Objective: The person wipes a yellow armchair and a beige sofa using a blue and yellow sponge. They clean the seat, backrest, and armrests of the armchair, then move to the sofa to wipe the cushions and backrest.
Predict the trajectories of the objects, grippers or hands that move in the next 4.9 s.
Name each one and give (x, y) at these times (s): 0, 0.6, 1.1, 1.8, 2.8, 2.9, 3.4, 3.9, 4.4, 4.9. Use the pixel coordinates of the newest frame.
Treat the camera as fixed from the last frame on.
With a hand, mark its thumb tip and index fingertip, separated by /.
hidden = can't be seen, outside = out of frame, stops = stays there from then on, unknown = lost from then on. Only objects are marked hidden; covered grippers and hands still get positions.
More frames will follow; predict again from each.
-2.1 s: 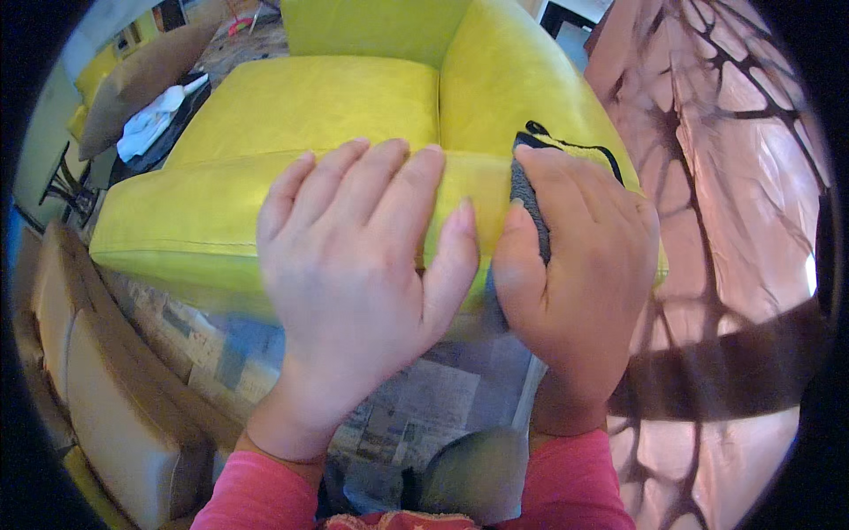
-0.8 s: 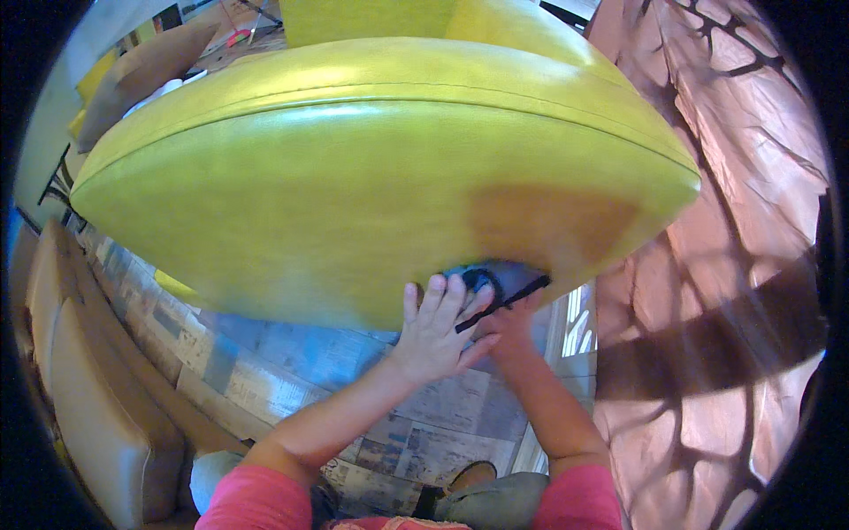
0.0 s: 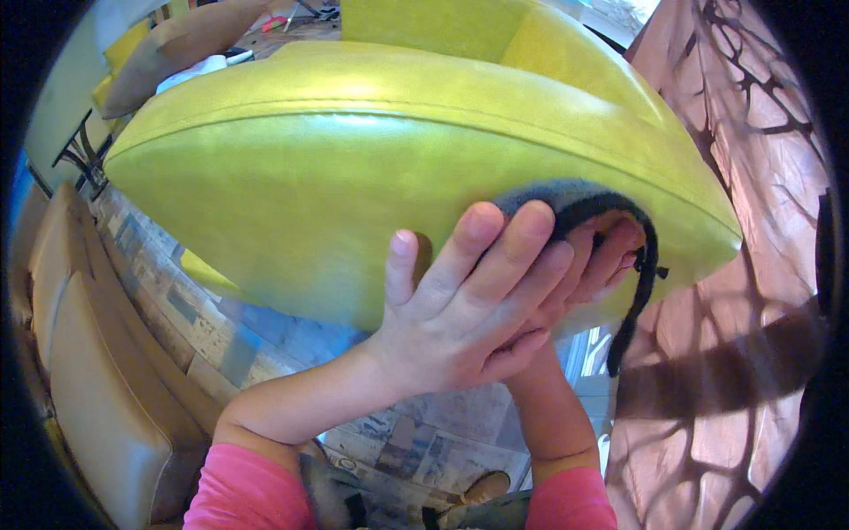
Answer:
grey-blue and yellow cleaning cloth with black trim: (584, 232) (444, 200) (381, 262) (249, 185) (286, 285) (292, 299) (370, 294) (412, 328) (447, 330) (518, 308)
left hand: (532, 324)/(549, 243) (438, 338)/(389, 219) (379, 353)/(345, 262) (252, 311)/(187, 242) (305, 326)/(280, 281) (315, 330)/(283, 290) (363, 342)/(337, 294) (392, 369)/(382, 339) (409, 365)/(423, 336) (470, 351)/(490, 317)
right hand: (435, 284)/(478, 224) (359, 264)/(376, 216) (340, 326)/(343, 306) (220, 271)/(201, 234) (284, 321)/(271, 303) (294, 316)/(285, 302) (353, 325)/(357, 305) (385, 338)/(386, 314) (406, 331)/(417, 313) (475, 307)/(496, 294)

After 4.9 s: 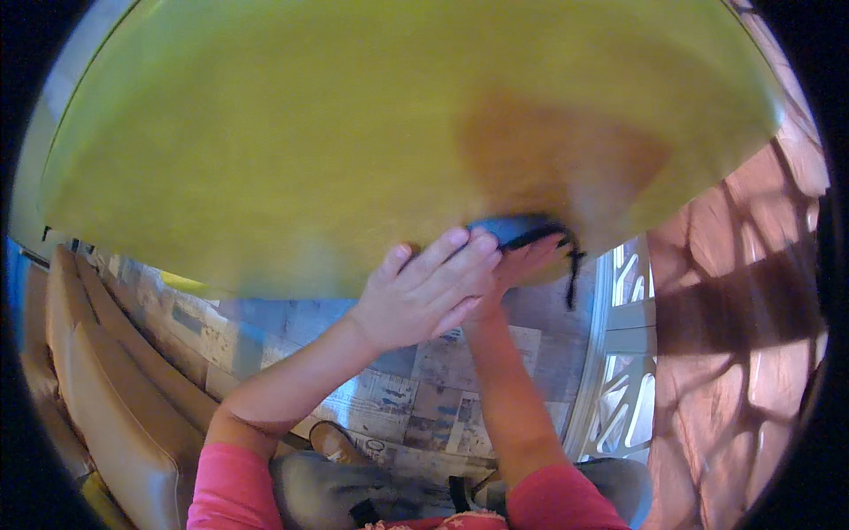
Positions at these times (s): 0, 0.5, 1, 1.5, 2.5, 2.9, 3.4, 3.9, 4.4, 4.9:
grey-blue and yellow cleaning cloth with black trim: (521, 236) (594, 199) (604, 227) (588, 249) (580, 217) (552, 179) (362, 42) (120, 122) (95, 165) (111, 174)
left hand: (469, 301)/(483, 254) (538, 290)/(566, 228) (553, 299)/(582, 258) (527, 301)/(560, 276) (529, 302)/(551, 262) (544, 277)/(562, 231) (489, 142)/(373, 23) (64, 247)/(88, 168) (69, 199)/(75, 170) (77, 185)/(90, 192)
right hand: (470, 244)/(493, 224) (478, 216)/(517, 195) (501, 241)/(537, 226) (519, 232)/(561, 221) (534, 208)/(604, 198) (445, 227)/(491, 192) (199, 179)/(238, 86) (73, 225)/(95, 188) (82, 236)/(100, 209) (116, 238)/(133, 222)

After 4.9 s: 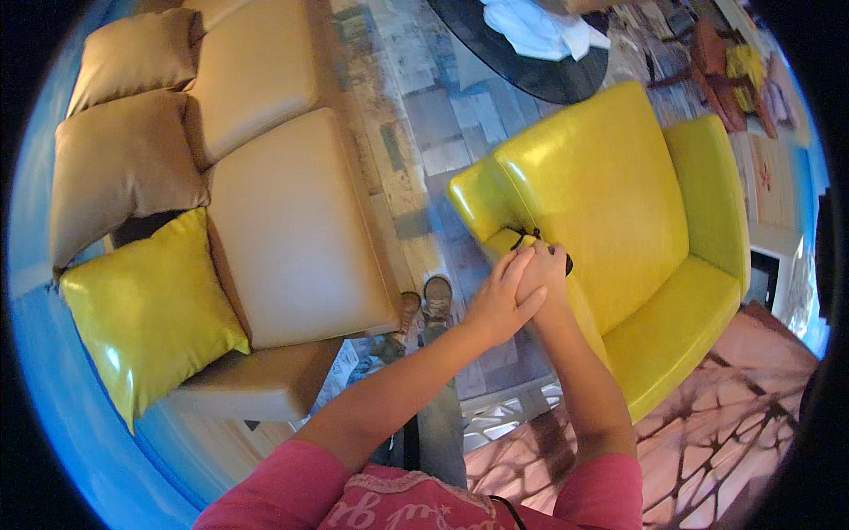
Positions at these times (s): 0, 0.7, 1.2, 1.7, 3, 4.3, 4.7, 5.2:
grey-blue and yellow cleaning cloth with black trim: (541, 252) (392, 325) (270, 383) (255, 386) (138, 407) (165, 433) (187, 468) (185, 444)
glossy yellow throw pillow: (149, 311) (149, 311) (149, 311) (149, 311) (119, 346) (188, 437) stops
left hand: (541, 295)/(528, 249) (347, 337)/(331, 316) (217, 394)/(204, 392) (213, 390)/(201, 382) (149, 433)/(163, 445) (218, 509)/(240, 502) (235, 499)/(244, 489) (212, 481)/(195, 486)
right hand: (509, 269)/(518, 263) (382, 316)/(385, 311) (277, 410)/(253, 396) (276, 421)/(250, 402) (147, 414)/(123, 391) (177, 445)/(153, 427) (212, 489)/(186, 479) (203, 460)/(176, 447)

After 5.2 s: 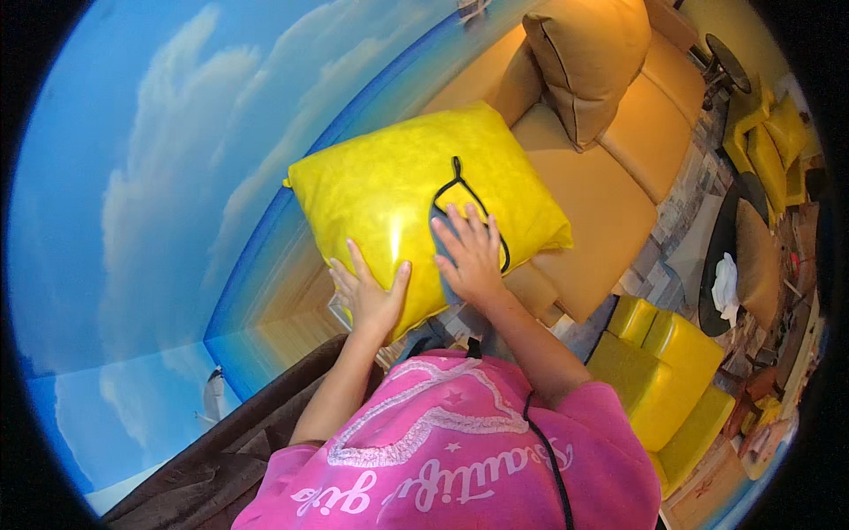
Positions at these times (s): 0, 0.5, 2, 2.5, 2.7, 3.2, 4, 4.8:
grey-blue and yellow cleaning cloth with black trim: (464, 228) (475, 215) (376, 164) (447, 162) (468, 176) (446, 173) (404, 161) (415, 190)
glossy yellow throw pillow: (418, 209) (419, 213) (421, 219) (425, 213) (427, 216) (428, 215) (430, 220) (448, 230)
left hand: (404, 268)/(345, 242) (393, 269)/(344, 249) (410, 235)/(358, 233) (430, 210)/(379, 195) (426, 220)/(382, 194) (427, 209)/(384, 190) (430, 235)/(397, 212) (338, 216)/(338, 222)
right hand: (443, 252)/(445, 215) (448, 231)/(454, 195) (357, 189)/(343, 165) (426, 182)/(417, 152) (456, 206)/(442, 172) (431, 200)/(418, 169) (364, 166)/(370, 153) (373, 204)/(387, 168)

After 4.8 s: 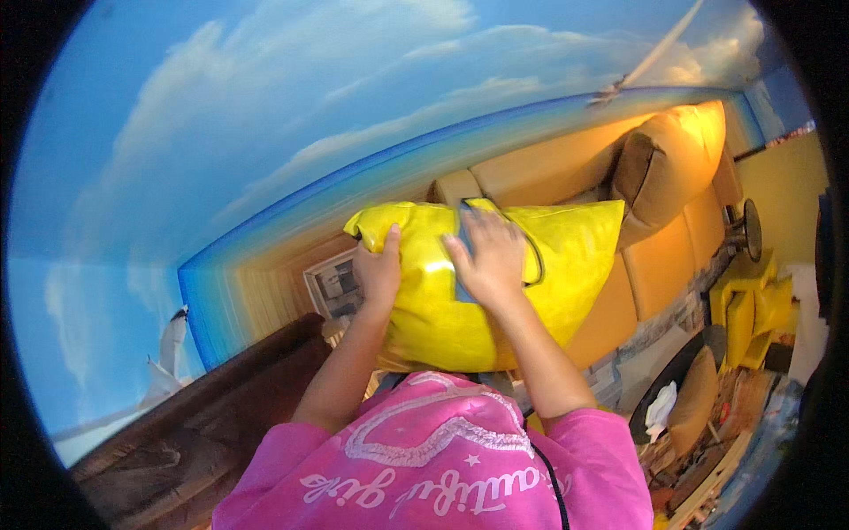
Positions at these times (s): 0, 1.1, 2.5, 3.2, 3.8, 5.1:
grey-blue and yellow cleaning cloth with black trim: (491, 249) (577, 246) (448, 286) (470, 250) (481, 225) (553, 298)
glossy yellow throw pillow: (478, 281) (564, 242) (488, 269) (456, 292) (464, 283) (484, 278)
left hand: (394, 227)/(384, 228) (503, 275)/(490, 251) (383, 293)/(369, 266) (437, 355)/(396, 294) (481, 307)/(411, 247) (488, 265)/(454, 221)
right hand: (448, 242)/(471, 213) (548, 261)/(569, 196) (429, 339)/(406, 288) (453, 271)/(438, 238) (449, 226)/(440, 199) (524, 316)/(538, 284)

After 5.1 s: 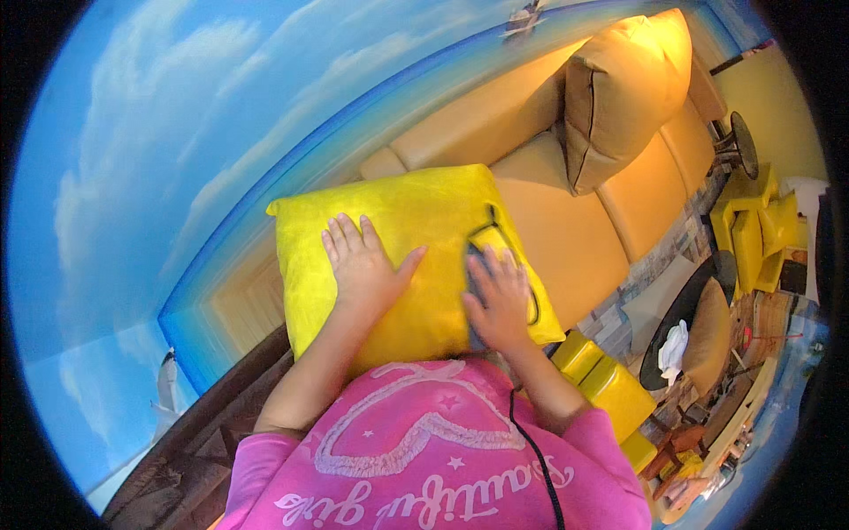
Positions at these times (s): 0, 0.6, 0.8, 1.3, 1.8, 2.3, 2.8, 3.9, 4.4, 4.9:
grey-blue and yellow cleaning cloth with black trim: (496, 272) (475, 237) (481, 229) (481, 228) (412, 217) (470, 203) (495, 236) (476, 394) (513, 508) outside
glossy yellow throw pillow: (409, 265) (399, 271) (397, 272) (398, 280) (390, 280) (394, 275) (402, 269) (436, 284) (601, 460) outside
left hand: (410, 251)/(364, 213) (446, 280)/(408, 230) (451, 262)/(405, 223) (461, 282)/(412, 235) (482, 279)/(441, 238) (477, 272)/(431, 228) (467, 259)/(426, 214) (399, 208)/(381, 214) (630, 441)/(627, 429) outside
right hand: (466, 296)/(474, 258) (454, 241)/(452, 211) (457, 231)/(459, 202) (464, 229)/(471, 197) (375, 223)/(379, 196) (439, 185)/(450, 184) (489, 211)/(500, 198) (476, 376)/(477, 376) (527, 500)/(521, 499) outside

